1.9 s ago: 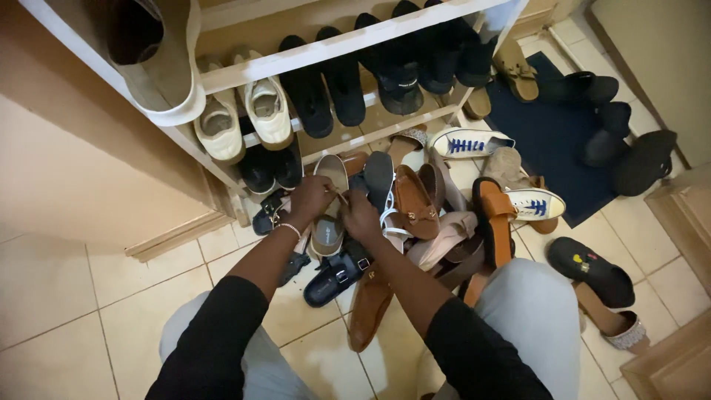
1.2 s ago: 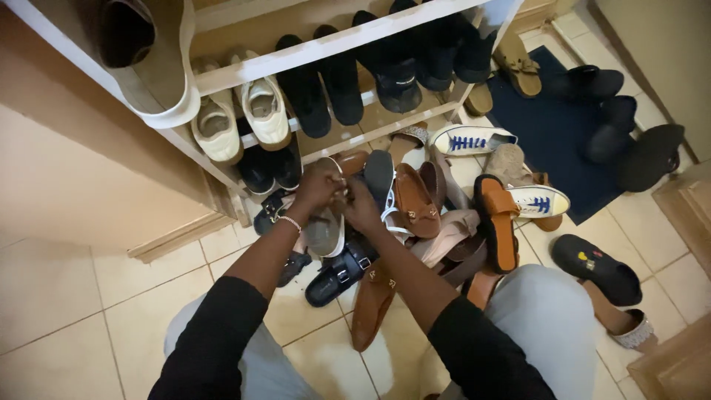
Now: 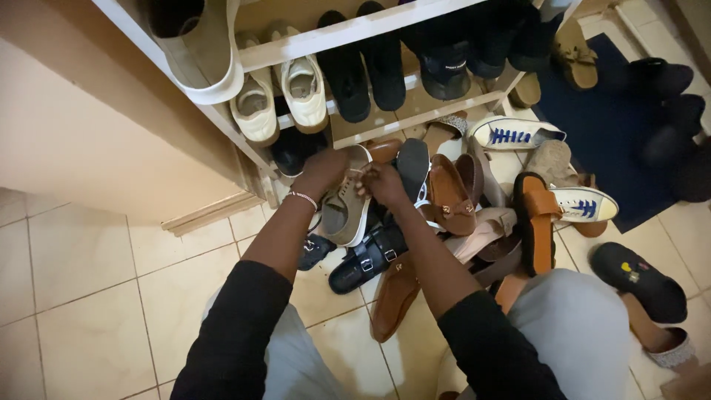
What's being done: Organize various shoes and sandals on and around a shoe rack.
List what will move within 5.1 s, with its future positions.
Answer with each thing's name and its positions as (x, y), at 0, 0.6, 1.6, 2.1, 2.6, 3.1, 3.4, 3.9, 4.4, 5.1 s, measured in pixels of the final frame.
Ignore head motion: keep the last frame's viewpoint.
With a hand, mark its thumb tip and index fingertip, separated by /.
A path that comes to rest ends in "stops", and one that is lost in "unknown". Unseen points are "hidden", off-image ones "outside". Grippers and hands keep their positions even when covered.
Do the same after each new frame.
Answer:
left hand: (339, 167)/(339, 166) (338, 180)/(334, 175) (347, 184)/(351, 188) (351, 194)/(357, 191) (353, 193)/(354, 188) (351, 196)/(349, 192) (348, 202)/(344, 194) (348, 178)/(350, 172) (343, 131)/(346, 125) (333, 133)/(336, 125)
right hand: (361, 176)/(360, 176) (361, 179)/(360, 175) (361, 184)/(363, 182) (363, 188)/(360, 186) (364, 189)/(363, 183) (363, 195)/(360, 189) (346, 217)/(355, 178) (347, 198)/(352, 170) (371, 124)/(360, 145) (345, 199)/(345, 178)

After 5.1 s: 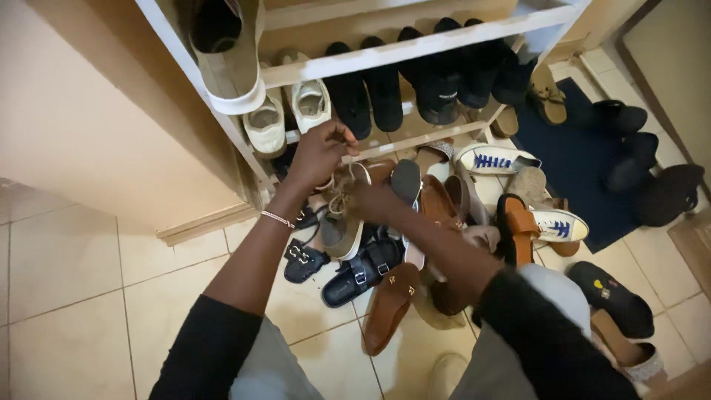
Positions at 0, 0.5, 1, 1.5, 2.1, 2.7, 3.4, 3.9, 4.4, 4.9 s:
beige lace-up sneaker with white sole: (345, 214) (350, 210) (351, 211) (353, 209) (350, 210) (348, 218) (346, 213) (373, 221) (377, 218) (394, 214)
left hand: (347, 147)/(351, 140) (356, 148)/(361, 142) (362, 178)/(361, 173) (375, 139)/(372, 162) (413, 211)/(418, 215) (332, 201)/(338, 191) (333, 200)/(331, 200) (354, 206)/(352, 200) (361, 204)/(356, 180) (368, 197)/(371, 188)
right hand: (351, 211)/(351, 192) (361, 179)/(360, 179) (414, 93)/(394, 105) (505, 79)/(483, 71) (561, 63)/(548, 65) (386, 181)/(387, 186) (355, 204)/(356, 200) (365, 201)/(362, 193) (376, 204)/(376, 194) (386, 188)/(390, 182)

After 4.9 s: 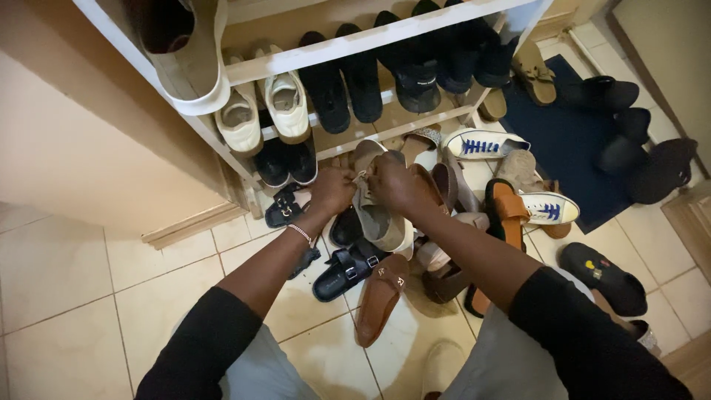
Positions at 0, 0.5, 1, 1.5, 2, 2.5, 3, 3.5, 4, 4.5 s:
beige lace-up sneaker with white sole: (380, 202) (384, 199) (372, 220) (369, 219) (364, 224) (364, 222) (367, 222) (367, 223) (370, 225) (361, 220)
left hand: (353, 186)/(356, 176) (358, 187)/(358, 179) (357, 207)/(351, 203) (353, 206)/(346, 203) (348, 187)/(347, 181) (348, 160)/(354, 156) (337, 133)/(345, 131) (351, 203)/(351, 196) (355, 167)/(357, 171) (357, 151)/(369, 166)
right hand: (370, 177)/(374, 170) (369, 179)/(376, 172) (366, 201)/(372, 198) (362, 212)/(364, 205) (357, 205)/(354, 192) (351, 169)/(348, 173) (350, 180)/(350, 176) (348, 162)/(366, 180) (365, 194)/(363, 190) (361, 135)/(358, 149)

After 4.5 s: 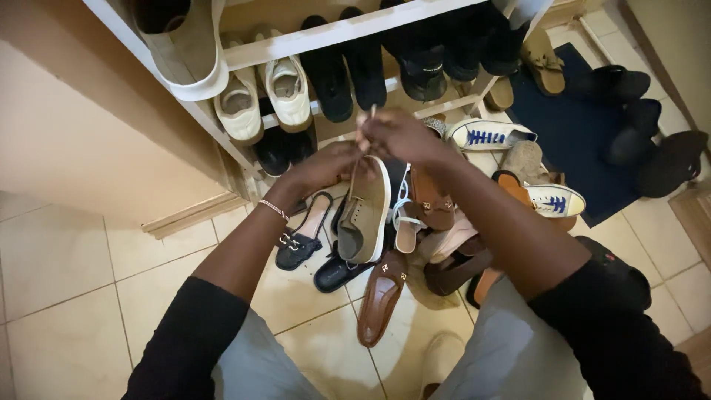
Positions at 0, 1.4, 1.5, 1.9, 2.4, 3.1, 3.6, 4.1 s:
left hand: (360, 140)/(372, 156) (379, 144)/(379, 138) (379, 138)/(384, 146) (365, 137)/(371, 156) (355, 204)/(359, 195) (350, 212)/(346, 219) (352, 211)/(357, 207) (356, 207)/(360, 205)
right hand: (364, 124)/(361, 138) (356, 102)/(348, 99) (348, 99)/(348, 85) (359, 129)/(357, 134) (370, 178)/(370, 176) (365, 208)/(364, 200) (370, 205)/(374, 199) (373, 202)/(378, 195)

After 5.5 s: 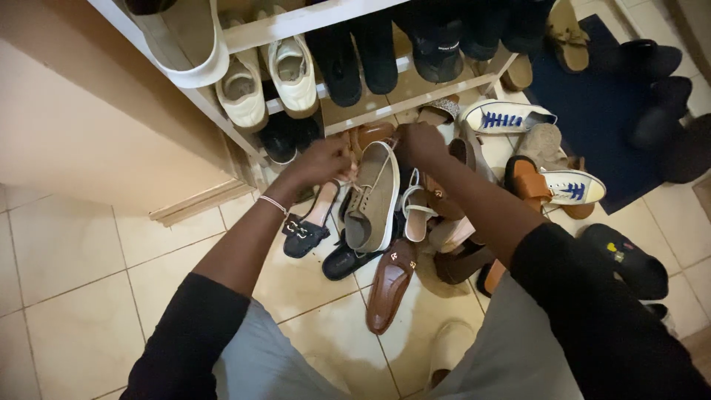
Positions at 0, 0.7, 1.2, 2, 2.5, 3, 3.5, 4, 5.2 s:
left hand: (352, 160)/(352, 164) (344, 195)/(346, 193) (324, 81)/(331, 82) (350, 143)/(355, 156) (348, 138)/(349, 140) (363, 113)/(375, 123) (359, 116)/(367, 120) (354, 159)/(355, 163) (342, 191)/(345, 192)
right hand: (404, 145)/(408, 140) (354, 141)/(344, 132) (359, 166)/(357, 160) outside/(487, 22) outside/(578, 1) (377, 131)/(384, 132) (377, 133)/(389, 129) (366, 159)/(362, 154) (355, 196)/(359, 185)

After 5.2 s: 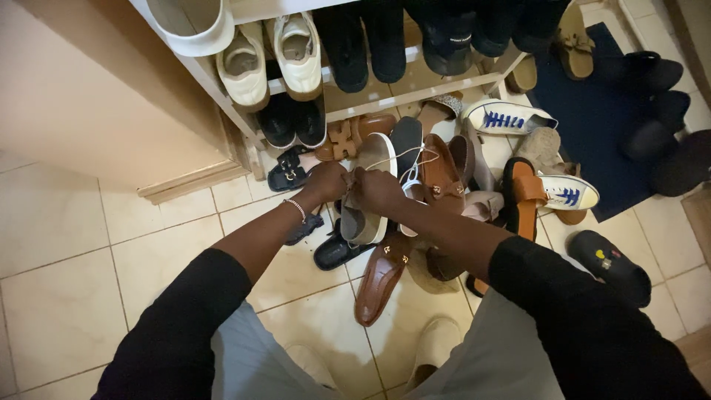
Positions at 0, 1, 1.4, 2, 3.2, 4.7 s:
left hand: (342, 183)/(345, 184) (341, 182)/(342, 181) (352, 129)/(355, 134) (343, 146)/(337, 158) (344, 195)/(344, 190) (354, 152)/(356, 149)
right hand: (355, 189)/(361, 178) (351, 193)/(357, 180) (353, 166)/(359, 162) outside/(460, 11) (371, 188)/(366, 184) (403, 156)/(394, 144)

